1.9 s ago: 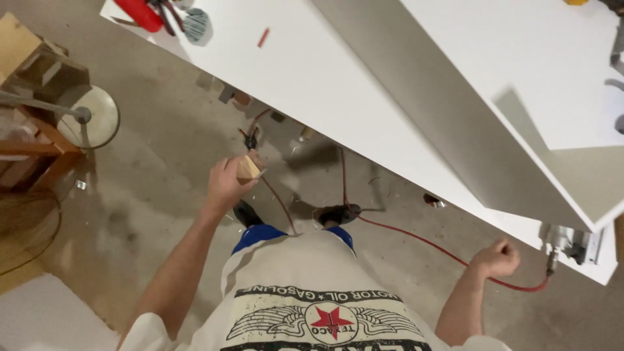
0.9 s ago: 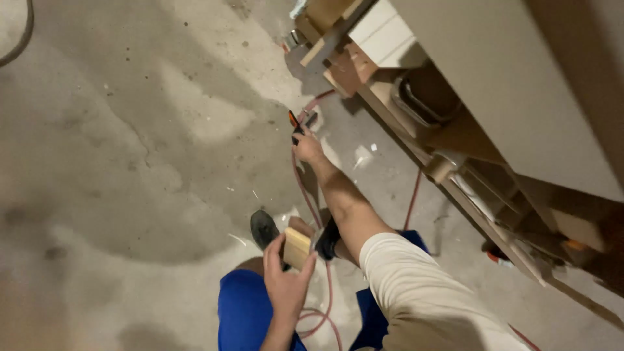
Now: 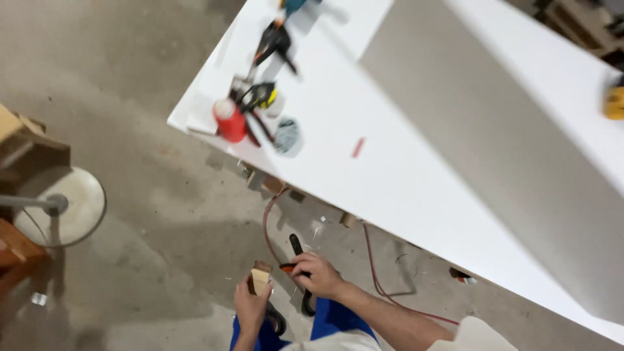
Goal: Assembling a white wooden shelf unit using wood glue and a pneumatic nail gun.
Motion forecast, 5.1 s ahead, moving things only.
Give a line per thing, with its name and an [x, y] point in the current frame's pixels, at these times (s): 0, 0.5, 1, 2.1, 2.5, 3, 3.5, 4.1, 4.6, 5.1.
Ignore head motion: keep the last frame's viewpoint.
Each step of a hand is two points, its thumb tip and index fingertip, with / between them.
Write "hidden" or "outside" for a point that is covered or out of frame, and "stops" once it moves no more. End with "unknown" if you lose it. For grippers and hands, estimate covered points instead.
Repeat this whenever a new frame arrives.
wooden sanding block: [260, 278] [324, 184] [321, 69] stops
black and orange spring clamp: [296, 261] [362, 134] [317, 133] stops
L-shaped white shelf assembly: [507, 156] [507, 156] [507, 156] [507, 156] [507, 156] [507, 156] [507, 156] [507, 156] [507, 156] [546, 225]
left hand: [271, 287]/[251, 276] [327, 200]/[312, 176] [325, 84]/[313, 60] [322, 109]/[316, 111] [402, 158]/[406, 130] [414, 5]/outside outside [436, 141]/[445, 118] [403, 60]/[398, 55] [405, 102]/[425, 79]
right hand: [299, 275]/[294, 277] [350, 157]/[355, 162] [300, 158]/[304, 159] [338, 163]/[338, 160] [415, 123]/[373, 127] [405, 165]/[404, 176] [405, 159]/[401, 167] [468, 137]/[421, 129] [604, 244]/[584, 251] outside

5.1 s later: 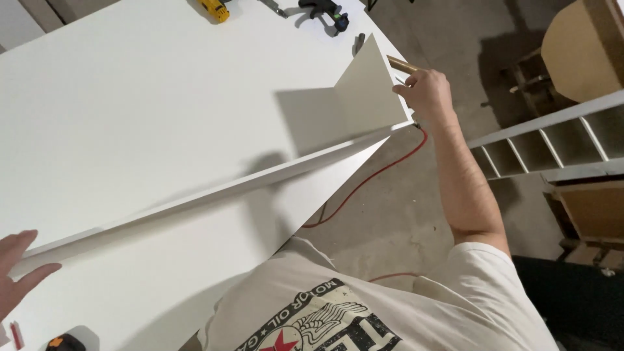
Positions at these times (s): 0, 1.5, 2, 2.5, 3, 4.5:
L-shaped white shelf assembly: [253, 182] [290, 151] [295, 144] [301, 138] [255, 182] [255, 182]
left hand: [55, 268]/[36, 233] [164, 293]/[161, 295] [187, 289]/[181, 279] [190, 280]/[183, 277] outside outside
right hand: [394, 90]/[405, 96] [361, 15]/[376, 9] [357, 8]/[368, 4] [353, 10]/[369, 3] [340, 53]/[337, 58] outside/[176, 346]

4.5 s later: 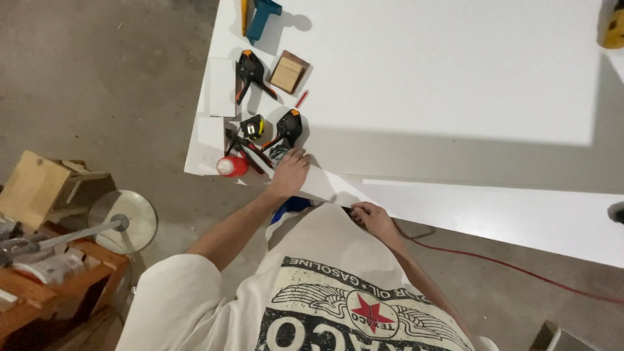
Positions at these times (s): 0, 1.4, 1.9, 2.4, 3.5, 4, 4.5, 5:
left hand: [314, 162]/[312, 167] [383, 239]/[370, 235] [470, 294]/[492, 270] outside/[575, 332] outside outside outside outside
right hand: [353, 211]/[352, 210] [412, 237]/[403, 245] [500, 288]/[471, 281] outside/[595, 303] outside outside outside outside

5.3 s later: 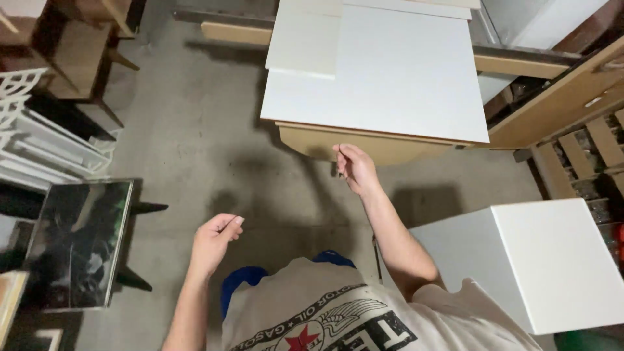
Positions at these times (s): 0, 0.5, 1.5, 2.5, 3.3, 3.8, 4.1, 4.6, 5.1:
small white panel with brown back: [304, 44] [304, 44] [302, 33] [254, 59] outside outside outside outside outside
left hand: [238, 220]/[241, 224] [231, 72]/[235, 76] [271, 37]/[273, 38] [248, 31]/[264, 15] [158, 335]/outside outside outside outside outside
right hand: [342, 148]/[336, 148] [322, 73]/[319, 74] [336, 41]/[340, 45] [208, 107]/[219, 115] outside outside outside outside outside

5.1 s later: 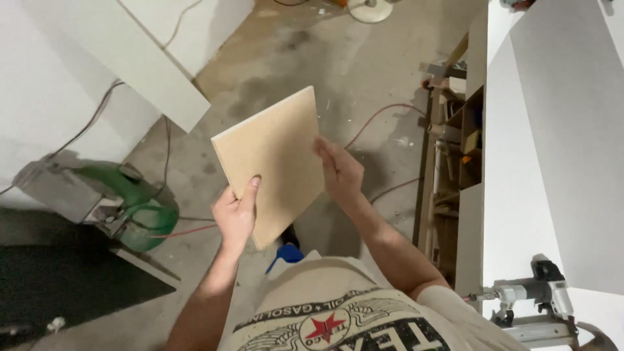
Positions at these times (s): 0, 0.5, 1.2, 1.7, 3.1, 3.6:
small white panel with brown back: [273, 161] [320, 54] [424, 13] outside outside outside
left hand: [257, 181]/[255, 189] [292, 46]/[272, 57] outside outside outside outside
right hand: [323, 157]/[325, 139] [367, 63]/[365, 68] [409, 6]/[397, 7] outside outside outside

